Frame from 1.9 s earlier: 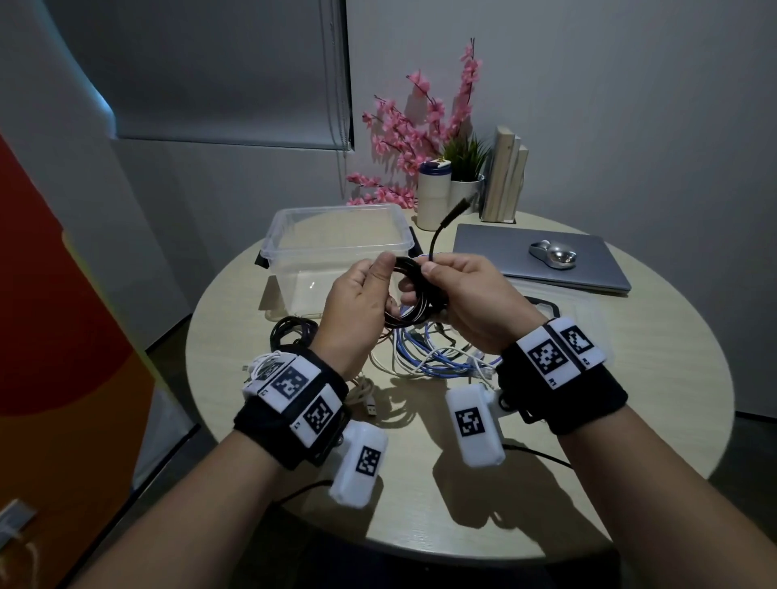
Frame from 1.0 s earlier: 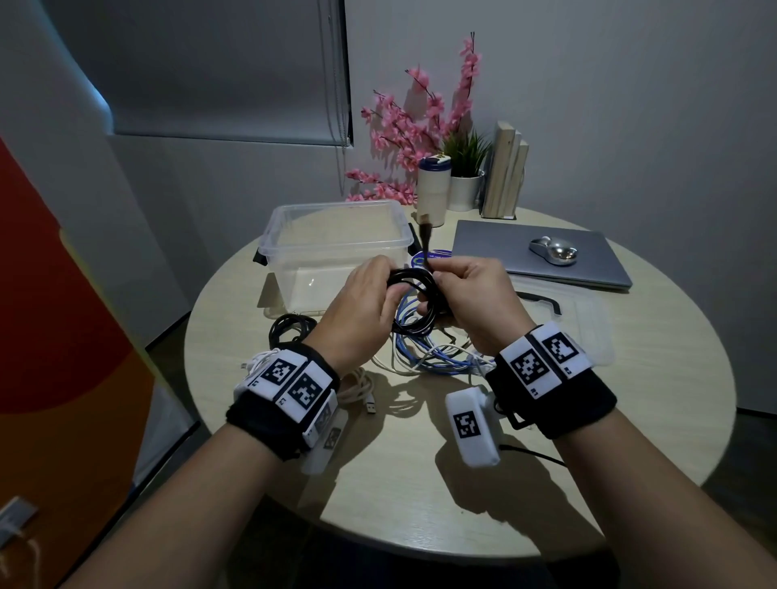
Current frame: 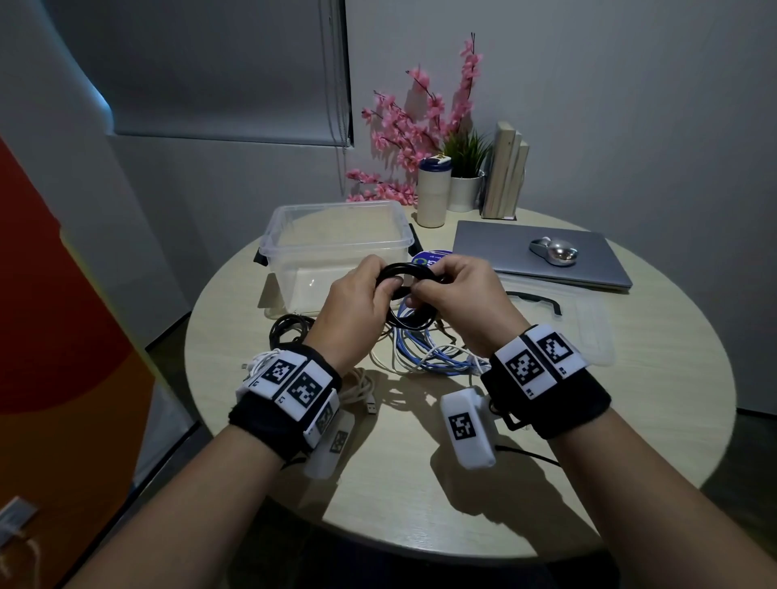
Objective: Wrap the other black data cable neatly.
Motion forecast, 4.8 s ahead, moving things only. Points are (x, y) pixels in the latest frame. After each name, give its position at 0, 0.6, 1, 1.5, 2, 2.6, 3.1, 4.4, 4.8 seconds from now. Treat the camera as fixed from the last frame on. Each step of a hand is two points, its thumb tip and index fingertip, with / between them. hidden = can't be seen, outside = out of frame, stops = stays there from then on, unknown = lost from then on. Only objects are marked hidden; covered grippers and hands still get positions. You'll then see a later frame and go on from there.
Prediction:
coiled black data cable: (409, 295) (416, 303) (421, 304) (417, 301) (412, 322) (395, 326) (416, 305) stops
left hand: (393, 274)/(392, 282) (395, 288)/(386, 283) (412, 287)/(415, 300) (391, 281)/(388, 292) (409, 302)/(405, 303) (407, 268)/(391, 280) (401, 266)/(399, 273) (392, 285)/(388, 283) (392, 279)/(390, 278)
right hand: (413, 294)/(418, 286) (415, 296)/(414, 286) (412, 293)/(414, 282) (419, 281)/(404, 277) (412, 302)/(403, 306) (406, 303)/(398, 311) (408, 278)/(401, 273) (425, 268)/(420, 269) (421, 269)/(415, 256)

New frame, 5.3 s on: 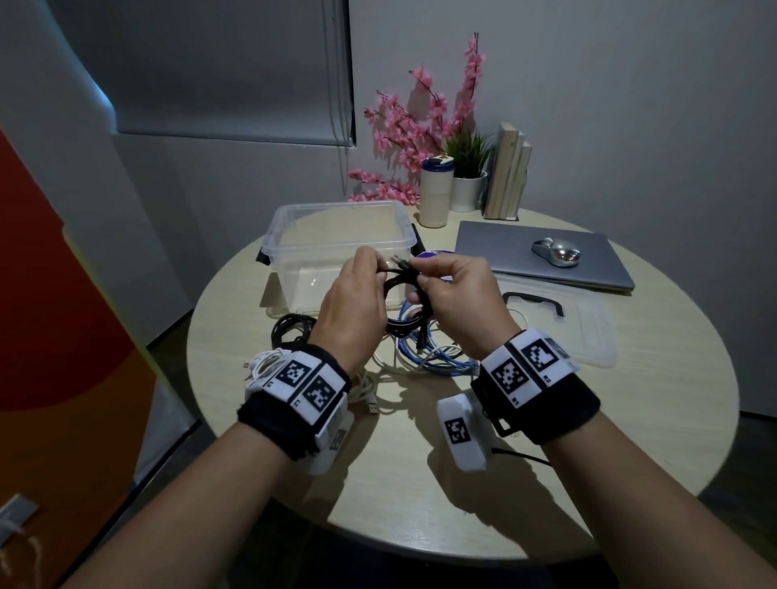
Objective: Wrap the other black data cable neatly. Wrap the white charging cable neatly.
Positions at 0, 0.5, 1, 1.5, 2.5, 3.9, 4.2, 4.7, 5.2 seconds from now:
coiled black data cable: (407, 302) (409, 308) (404, 319) (402, 328) (403, 312) (337, 342) (341, 355) (367, 347) (367, 347)
white charging cable: (386, 361) (386, 361) (386, 361) hidden hidden (383, 350) (387, 352) (424, 245) (443, 189)
blue network cable: (433, 346) (433, 346) (433, 346) (433, 346) (433, 346) (433, 346) (433, 346) (433, 346) (455, 314)
left hand: (377, 269)/(382, 269) (385, 274)/(395, 273) (394, 305)/(394, 293) (402, 333)/(404, 320) (395, 286)/(388, 265) (324, 324)/(323, 326) (342, 342)/(319, 348) (398, 243)/(399, 267) (407, 195)/(422, 209)
right hand: (421, 275)/(406, 263) (409, 292)/(398, 279) (411, 297)/(400, 297) (403, 316)/(395, 294) (416, 297)/(416, 277) (400, 371)/(399, 364) (414, 361)/(415, 357) (437, 276)/(434, 281) (451, 281)/(467, 267)

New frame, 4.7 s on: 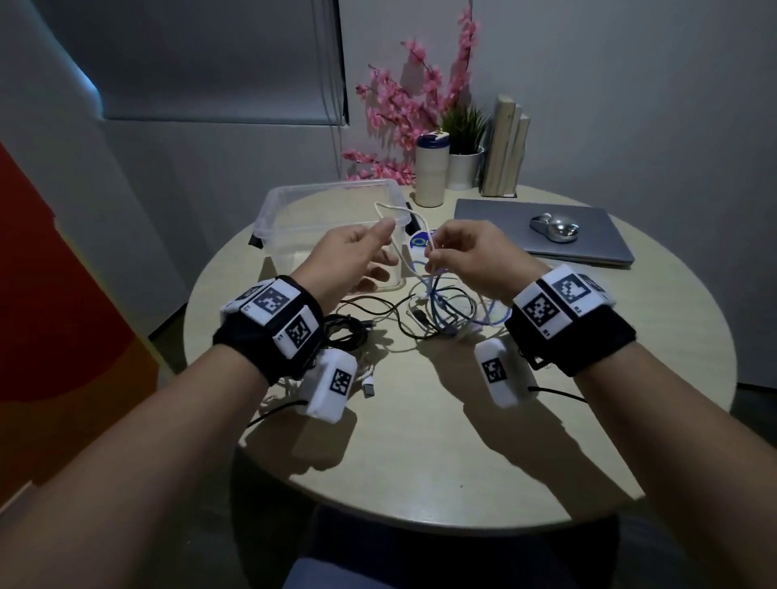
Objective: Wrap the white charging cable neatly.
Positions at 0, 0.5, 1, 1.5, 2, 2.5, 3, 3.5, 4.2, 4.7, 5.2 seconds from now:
white charging cable: (415, 220) (429, 161) (438, 197) (401, 220) (407, 269) (426, 205) (416, 203) (428, 213) (416, 232) (395, 238) (411, 260)
blue network cable: (459, 304) (448, 290) (434, 303) (434, 303) (434, 303) (426, 311) (424, 317) (432, 300) (433, 293) (440, 297) (435, 310)
left hand: (390, 219)/(392, 245) (396, 167)/(412, 181) (383, 219)/(384, 223) (324, 227)/(331, 232) (360, 226)/(378, 223) (392, 163)/(403, 146) (358, 155)/(364, 139) (429, 272)/(426, 261) (386, 231)/(387, 238) (377, 223)/(379, 229) (395, 234)/(395, 223)
right hand: (430, 252)/(427, 257) (445, 257)/(462, 243) (485, 201)/(475, 227) (465, 225)/(458, 236) (429, 295)/(431, 287) (391, 278)/(392, 272) (401, 301)/(403, 306) (422, 249)/(427, 252) (472, 254)/(447, 252) (443, 247)/(443, 253) (429, 236)/(414, 234)

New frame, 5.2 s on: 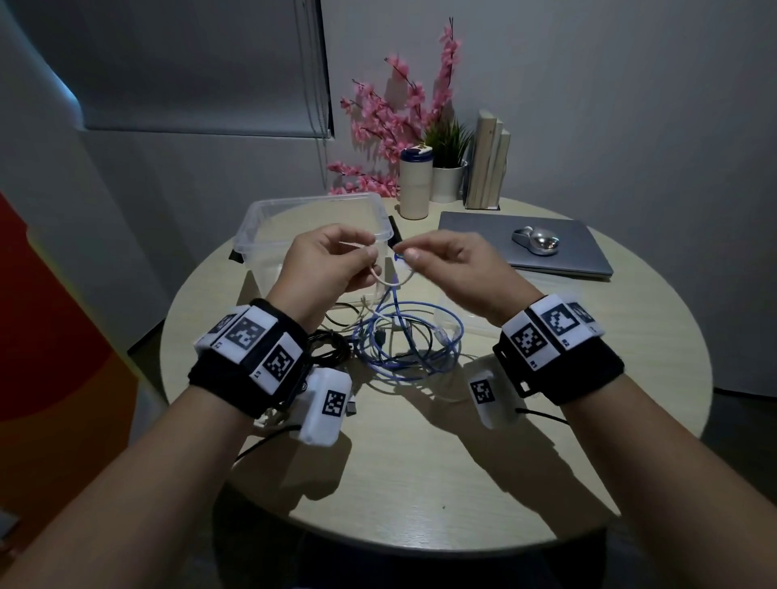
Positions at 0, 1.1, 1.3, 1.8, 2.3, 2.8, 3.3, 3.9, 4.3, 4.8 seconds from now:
white charging cable: (391, 277) (449, 250) (438, 282) (405, 249) (443, 240) (396, 237) (443, 256) (420, 251) (419, 253) (475, 222)
blue network cable: (410, 333) (417, 348) (417, 348) (417, 348) (417, 348) (417, 348) (417, 348) (415, 339) (414, 334) (434, 353)
thin short black cable: (393, 340) (393, 340) (393, 340) (393, 340) (393, 340) (393, 340) (393, 340) (396, 347) (401, 350) (406, 363)
left hand: (375, 251)/(374, 240) (412, 338)/(414, 342) (405, 296)/(406, 308) (385, 246)/(388, 268) (427, 338)/(436, 346) (388, 232)/(398, 251) (411, 305)/(420, 326) (407, 255)/(411, 279) (402, 260)/(401, 291) (424, 340)/(414, 344)
right hand: (408, 253)/(394, 251) (460, 230)/(456, 207) (465, 251)/(437, 245) (420, 231)/(428, 275) (455, 200)/(434, 203) (416, 253)/(423, 279) (444, 201)/(421, 225) (427, 248)/(425, 275) (433, 214)/(440, 257) (486, 178)/(463, 180)

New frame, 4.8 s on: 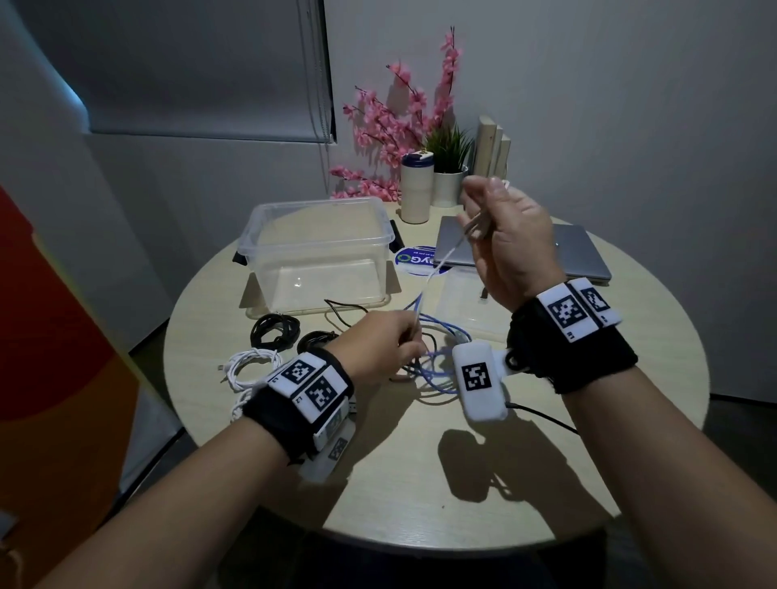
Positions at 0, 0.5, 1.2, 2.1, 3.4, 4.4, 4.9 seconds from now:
white charging cable: (475, 226) (471, 241) (441, 239) (408, 244) (419, 276) (409, 256) (414, 264)
blue network cable: (435, 355) (442, 349) (429, 382) stops
thin short black cable: (407, 364) (392, 358) (411, 321) (404, 304) (415, 322) (403, 297) (406, 347)
left hand: (424, 342)/(415, 345) (419, 278)/(419, 286) (418, 296)/(422, 307) (400, 256)/(409, 259) (401, 259)/(393, 274) (339, 237)/(343, 248) (328, 225)/(339, 233)
right hand: (486, 183)/(463, 186) (441, 239)/(445, 278) (464, 199)/(464, 237) (429, 250)/(420, 274) (410, 297)/(403, 298) (427, 257)/(422, 284) (418, 269)/(417, 294)

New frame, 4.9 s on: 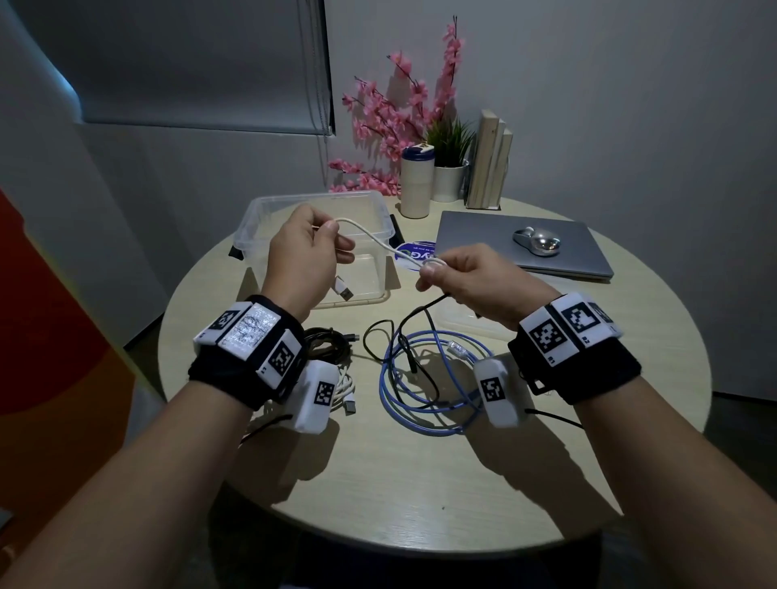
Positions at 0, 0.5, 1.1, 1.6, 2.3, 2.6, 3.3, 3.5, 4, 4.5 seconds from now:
white charging cable: (415, 260) (440, 253) (424, 265) (422, 266) (415, 266) (424, 266) (445, 256) (429, 258) (410, 253) (414, 250)
left hand: (327, 219)/(338, 227) (367, 265)/(373, 272) (352, 238)/(351, 242) (375, 248)/(377, 251) (423, 313)/(424, 286) (424, 347)/(409, 331) (405, 322)/(392, 315) (366, 271)/(354, 270) (346, 254)/(347, 256) (372, 246)/(380, 248)
right hand: (420, 265)/(418, 291) (447, 217)/(455, 236) (434, 227)/(431, 245) (429, 232)/(421, 245) (430, 231)/(425, 250) (439, 224)/(439, 248) (461, 214)/(455, 241) (453, 237)/(438, 251) (430, 239)/(416, 243) (434, 238)/(420, 247)

